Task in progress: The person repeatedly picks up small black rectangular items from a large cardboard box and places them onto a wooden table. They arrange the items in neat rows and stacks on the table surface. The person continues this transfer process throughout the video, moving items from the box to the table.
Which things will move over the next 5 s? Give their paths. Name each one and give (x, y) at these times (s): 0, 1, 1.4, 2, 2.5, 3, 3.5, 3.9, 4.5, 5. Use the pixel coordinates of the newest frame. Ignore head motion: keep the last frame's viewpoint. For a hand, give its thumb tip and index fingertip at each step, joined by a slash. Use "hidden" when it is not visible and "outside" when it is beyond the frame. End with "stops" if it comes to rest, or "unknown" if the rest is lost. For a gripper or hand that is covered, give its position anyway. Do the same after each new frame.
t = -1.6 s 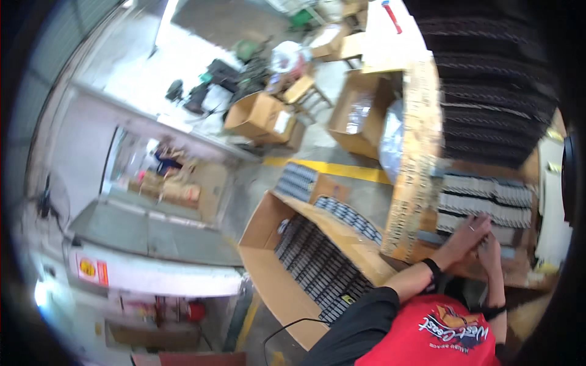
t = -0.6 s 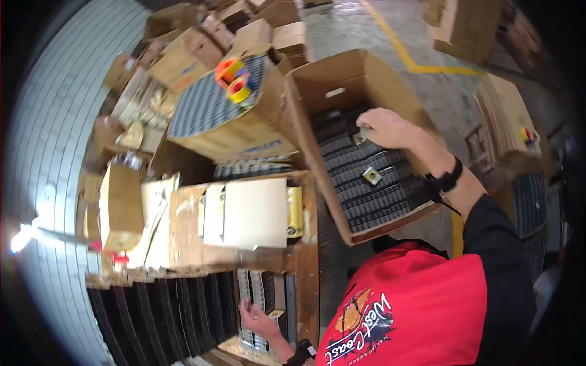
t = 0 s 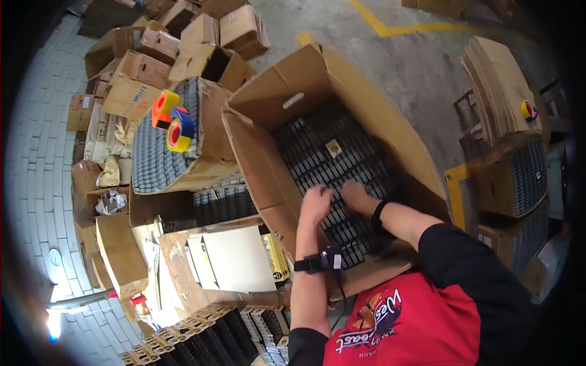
row of small black packages: (335, 170) (335, 170) (345, 153) (335, 136) (199, 318) (270, 350) (268, 355) (266, 352) (256, 353) (259, 348)
left hand: (329, 190)/(324, 189) (333, 179)/(331, 170) (337, 171)/(335, 162) (333, 148)/(321, 143) (217, 287)/(211, 286) (301, 337)/(292, 339) (282, 332)/(270, 336) (295, 321)/(274, 324) (293, 325)/(273, 327) (293, 319)/(274, 320)
right hand: (349, 201)/(350, 193) (361, 155)/(362, 147) (367, 154)/(368, 151) (356, 116)/(359, 113) (241, 245)/(223, 224) (281, 314)/(273, 306) (267, 309)/(255, 298) (275, 316)/(255, 310) (273, 321)/(255, 317) (288, 317)/(278, 314)

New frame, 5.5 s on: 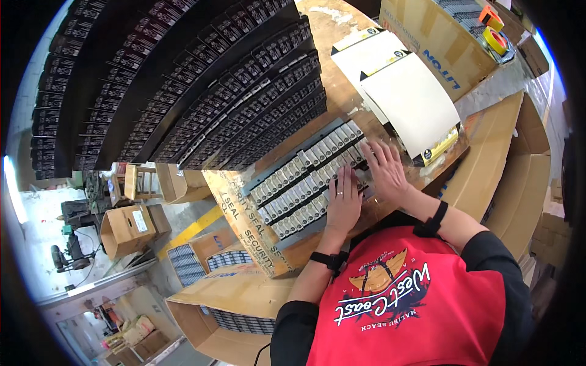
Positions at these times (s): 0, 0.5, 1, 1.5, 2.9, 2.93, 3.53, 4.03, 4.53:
row of small black packages: (353, 186) (344, 190) (387, 199) hidden hidden hidden hidden hidden hidden
cardboard tray with rows of black and silver packages: (313, 183) (312, 183) (230, 166) hidden hidden hidden hidden hidden hidden
flat pale cardboard sheet: (411, 104) (411, 104) hidden hidden (413, 98) (416, 97) (349, 197) (334, 197) (325, 187)
left hand: (361, 196)/(351, 174) (262, 221)/(259, 219) (168, 295)/(153, 262) (28, 172)/(39, 136) (290, 211)/(295, 205) (293, 210)/(298, 204) (300, 205)/(288, 193) (284, 198)/(283, 191) (278, 186)/(274, 179)
right hand: (368, 170)/(363, 146) (364, 165)/(365, 146) (461, 164)/(452, 68) unknown

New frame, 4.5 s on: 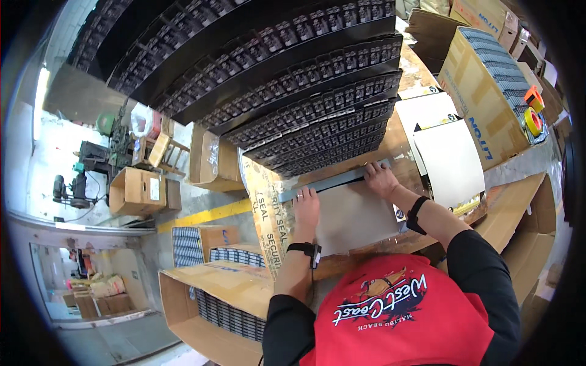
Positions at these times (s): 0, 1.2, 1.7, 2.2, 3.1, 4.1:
flat pale cardboard sheet: (353, 216) (352, 188) (351, 194) stops
row of small black packages: hidden hidden (288, 317) (295, 316) (296, 307) (218, 325)
left hand: (312, 202)/(311, 194) (307, 287)/(307, 272) (272, 317)/(278, 318) (297, 326)/(302, 326) (301, 315)/(302, 314) (223, 335)/(207, 330)
right hand: (371, 181)/(370, 176) (398, 207)/(400, 203) (250, 310)/(251, 307) (298, 290)/(300, 285) (303, 281)/(308, 277) (224, 299)/(227, 294)

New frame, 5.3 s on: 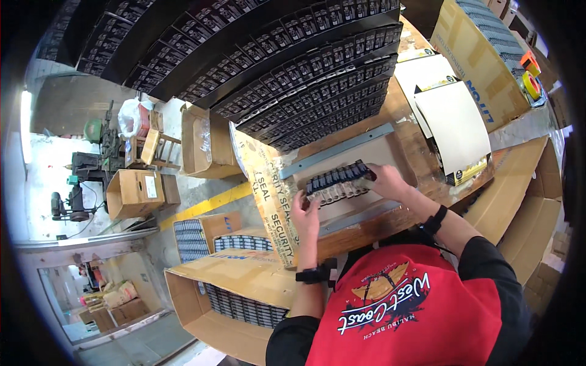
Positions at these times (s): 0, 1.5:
row of small black packages: (338, 183) (491, 233)
left hand: (319, 197)/(306, 190) (532, 202)/(530, 198)
right hand: (362, 184)/(366, 166) (518, 213)/(516, 210)

